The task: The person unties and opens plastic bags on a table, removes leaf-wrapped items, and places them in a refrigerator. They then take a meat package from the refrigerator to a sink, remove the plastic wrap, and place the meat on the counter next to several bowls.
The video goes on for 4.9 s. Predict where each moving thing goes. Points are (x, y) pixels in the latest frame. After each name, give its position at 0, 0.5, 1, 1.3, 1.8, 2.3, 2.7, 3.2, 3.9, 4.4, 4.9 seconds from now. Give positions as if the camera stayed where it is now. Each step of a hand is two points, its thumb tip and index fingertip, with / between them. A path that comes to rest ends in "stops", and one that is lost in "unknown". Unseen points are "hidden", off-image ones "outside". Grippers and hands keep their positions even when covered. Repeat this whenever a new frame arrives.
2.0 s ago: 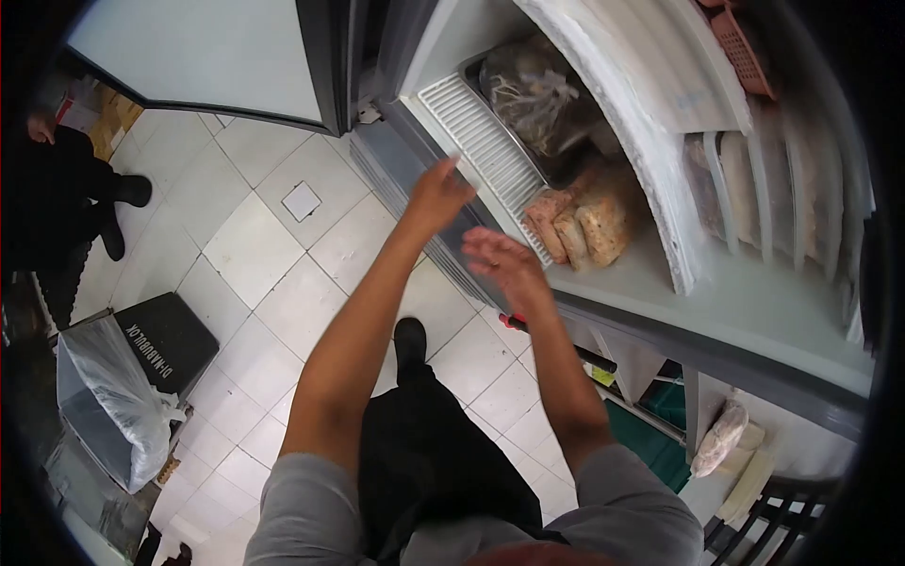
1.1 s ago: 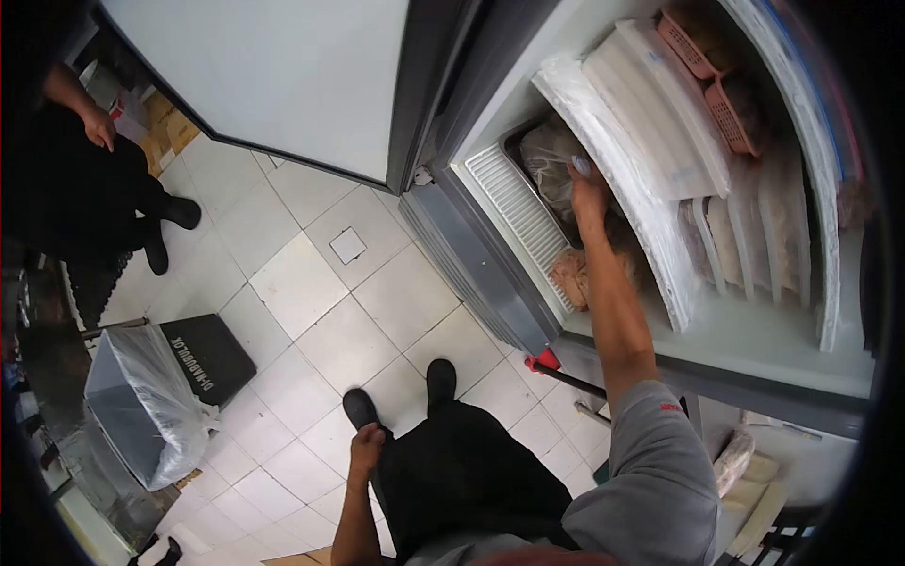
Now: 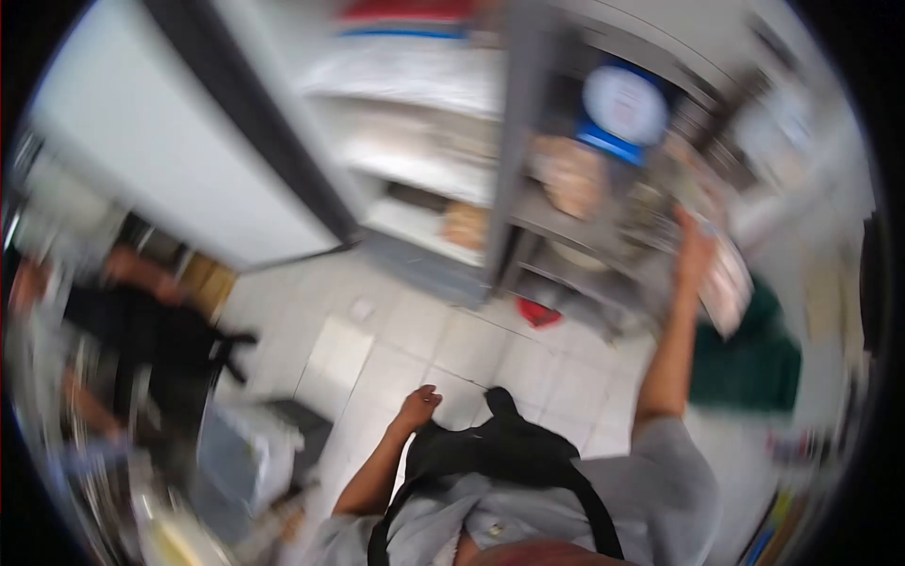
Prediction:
knotted clear bag of leaf-wrapped items: (651, 215) (678, 181) hidden hidden hidden hidden hidden hidden hidden hidden hidden
left hand: (437, 396)/(432, 386) (430, 524)/(433, 527) outside (531, 561)/(536, 558) outside outside outside unknown
right hand: (681, 217)/(680, 210) (604, 209)/(626, 196) (399, 565)/(393, 555) outside outside/(329, 565) outside outside unknown

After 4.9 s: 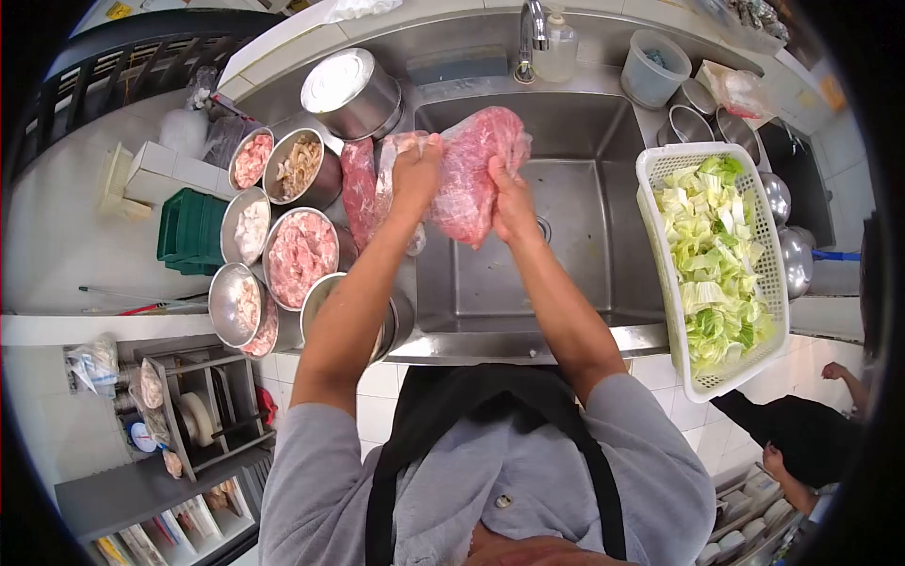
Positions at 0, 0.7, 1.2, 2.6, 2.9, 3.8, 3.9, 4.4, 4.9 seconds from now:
pink cut of meat from yellow-label pack: (475, 173) (530, 220) (511, 220) (506, 276) (477, 257) (519, 271) (518, 269) (549, 262) (548, 267)
clear plastic wrap with yellow label: (475, 170) (527, 218) (506, 233) (505, 275) (512, 270) (526, 280) (526, 278) (550, 273) (548, 280)
left hand: (438, 135)/(441, 145) (536, 261)/(521, 229) (490, 229)/(493, 224) (503, 243)/(502, 240) (524, 258)/(516, 241) (527, 250)/(530, 243) (526, 250)/(530, 242) (535, 262)/(538, 239) (547, 269)/(548, 251)
right hand: (499, 158)/(486, 151) (528, 215)/(527, 212) (519, 229)/(527, 210) (518, 229)/(516, 224) (533, 245)/(534, 244) (558, 245)/(550, 241) (553, 246)/(545, 240) (552, 246)/(547, 239) (550, 243)/(546, 230)

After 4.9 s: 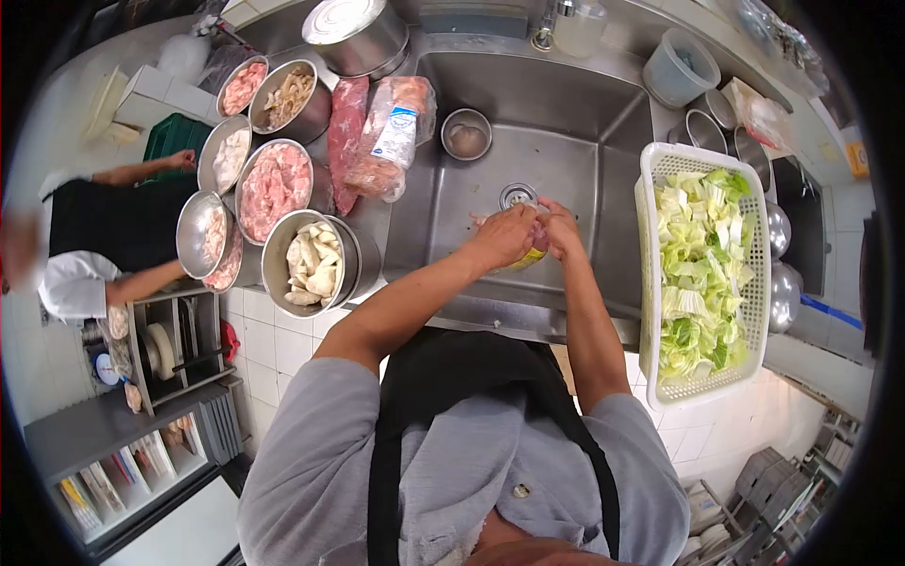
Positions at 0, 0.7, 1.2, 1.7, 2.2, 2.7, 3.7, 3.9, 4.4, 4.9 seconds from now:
pink cut of meat from yellow-label pack: (529, 238) (551, 171) (501, 220) (493, 273) (493, 273) (493, 273) hidden hidden hidden hidden
clear plastic wrap with yellow label: (526, 250) (577, 174) (541, 211) (578, 259) (578, 259) hidden hidden hidden hidden hidden
wrapped meat slab with blue-white label: (392, 137) (392, 137) (392, 137) (399, 112) (509, 164) (521, 191) (464, 272) (240, 358) (211, 414) (180, 394)
left hand: (528, 240)/(532, 222) (523, 158)/(526, 150) (448, 172)/(450, 150) (406, 131)/(406, 120) (488, 149)/(468, 131) (518, 190)/(498, 161) (414, 344)/(411, 287) (234, 438)/(217, 392) (201, 446)/(201, 431) (162, 419)/(165, 410)
right hand: (535, 214)/(534, 200) (545, 192)/(525, 188) (564, 219)/(562, 217) (498, 193)/(505, 180) (515, 154)/(509, 148) (536, 169)/(522, 163) (527, 219)/(496, 185) (217, 301)/(204, 247) (180, 380)/(185, 385) (166, 363)/(175, 365)

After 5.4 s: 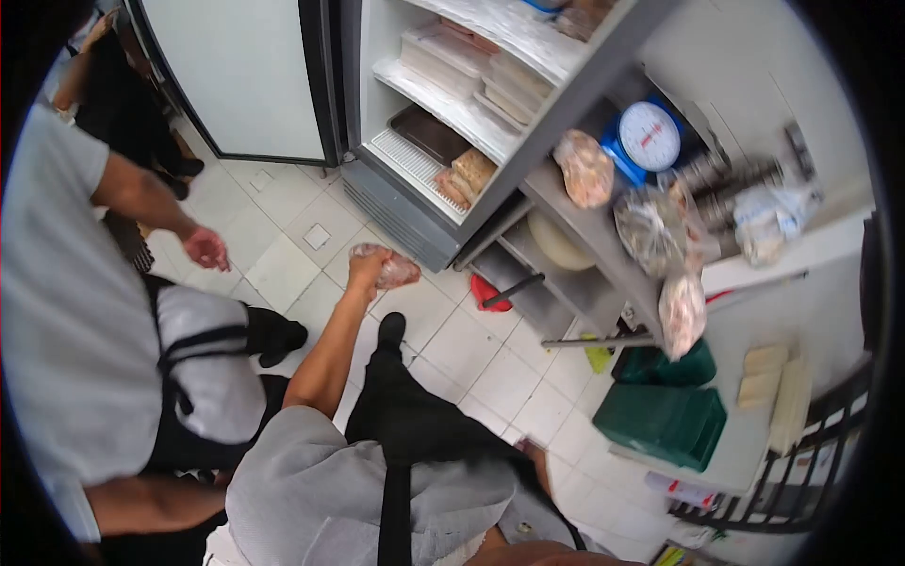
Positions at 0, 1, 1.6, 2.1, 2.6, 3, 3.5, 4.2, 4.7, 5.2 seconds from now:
wrapped meat slab with blue-white label: (386, 267) (429, 136) (438, 136) (442, 133) (422, 133) (430, 143) stops
bag of orange-tinted frozen chicken: (584, 168) (584, 168) (584, 168) (584, 168) (584, 168) (584, 168) (585, 179) (555, 253) (485, 272) (420, 290)
left hand: (390, 250)/(390, 250) (450, 144)/(438, 154) (460, 137)/(445, 143) (440, 127)/(430, 136) (439, 135)/(424, 133) (397, 255)/(401, 256) (510, 259)/(506, 256) (539, 254)/(544, 249) (474, 280)/(483, 270) (413, 303)/(420, 298)
right hand: (524, 436)/(516, 437) (541, 373)/(534, 381) (549, 380)/(541, 389) (535, 385)/(529, 393) (532, 349)/(527, 354) (608, 197)/(618, 190) (584, 184)/(592, 182) (591, 248)/(581, 246) (523, 248)/(511, 251) (431, 274)/(430, 278)

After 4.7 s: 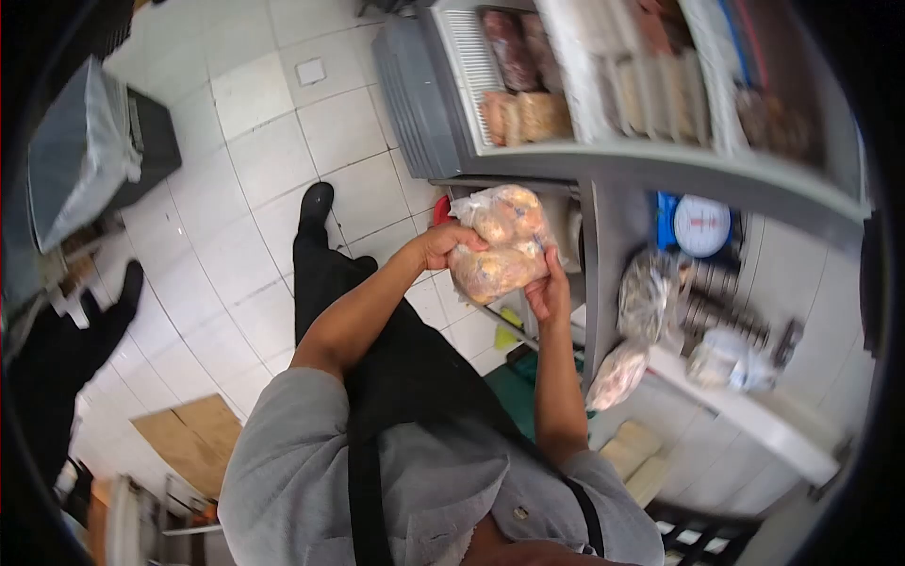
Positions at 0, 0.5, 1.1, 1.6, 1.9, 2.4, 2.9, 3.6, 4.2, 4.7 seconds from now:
bag of orange-tinted frozen chicken: (499, 243) (395, 197) (383, 159) (506, 15) (505, 21) (502, 28) stops
bag of pale pink frozen chicken: (618, 375) (618, 375) (618, 375) (618, 375) (618, 375) (618, 375) (618, 375) (615, 370) (594, 375) (446, 302)
left hand: (481, 244)/(493, 234) (382, 209)/(391, 205) (363, 169)/(372, 159) (503, 11)/(499, 4) (512, 41)/(517, 29) (285, 156)/(286, 160) (384, 234)/(384, 228) (615, 389)/(617, 370) (626, 385)/(627, 355) (481, 265)/(470, 279)
right hand: (554, 247)/(535, 236) (421, 190)/(415, 191) (424, 190)/(417, 191) (446, 318)/(441, 321) (437, 332)/(430, 333) (618, 332)/(635, 338) (653, 303)/(659, 305) (631, 399)/(619, 409) (600, 417)/(596, 400) (497, 321)/(478, 302)

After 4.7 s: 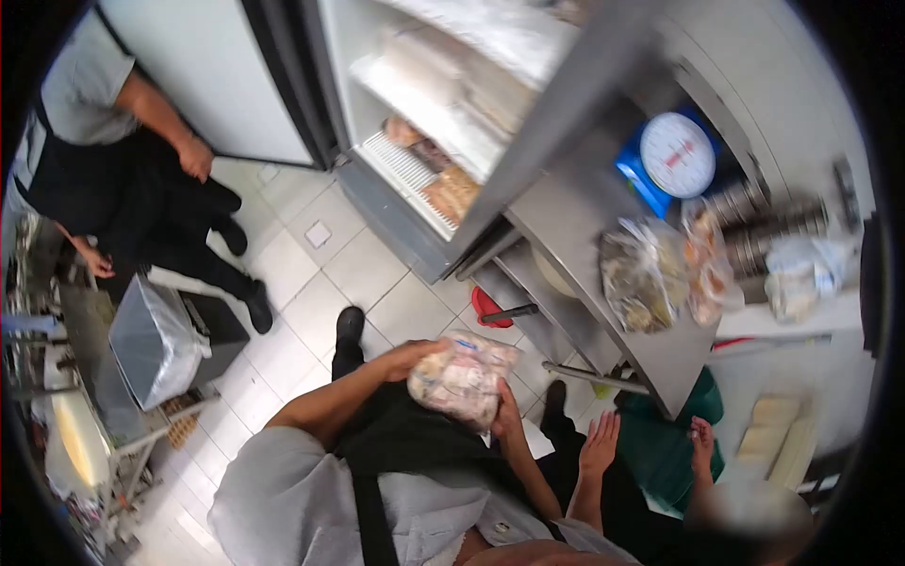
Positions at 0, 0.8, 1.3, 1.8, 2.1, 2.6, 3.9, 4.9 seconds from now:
knotted clear bag of leaf-wrapped items: (641, 276) (641, 276) (641, 276) (641, 276) (589, 281) (332, 263) (431, 151) (431, 151)
bag of pale pink frozen chicken: (462, 379) (399, 174) hidden hidden hidden hidden hidden hidden
left hand: (446, 340)/(457, 354) (352, 179)/(366, 174) (485, 102)/(487, 97) (396, 175)/(402, 177) (427, 291)/(438, 282) (321, 281)/(327, 278) (313, 232)/(313, 232) (273, 106)/(277, 113)
right hand: (502, 379)/(486, 369) (411, 206)/(413, 201) (443, 397)/(445, 403) (634, 257)/(659, 250) (582, 292)/(586, 289) (322, 243)/(324, 242) (427, 442)/(424, 443) (330, 399)/(339, 405)

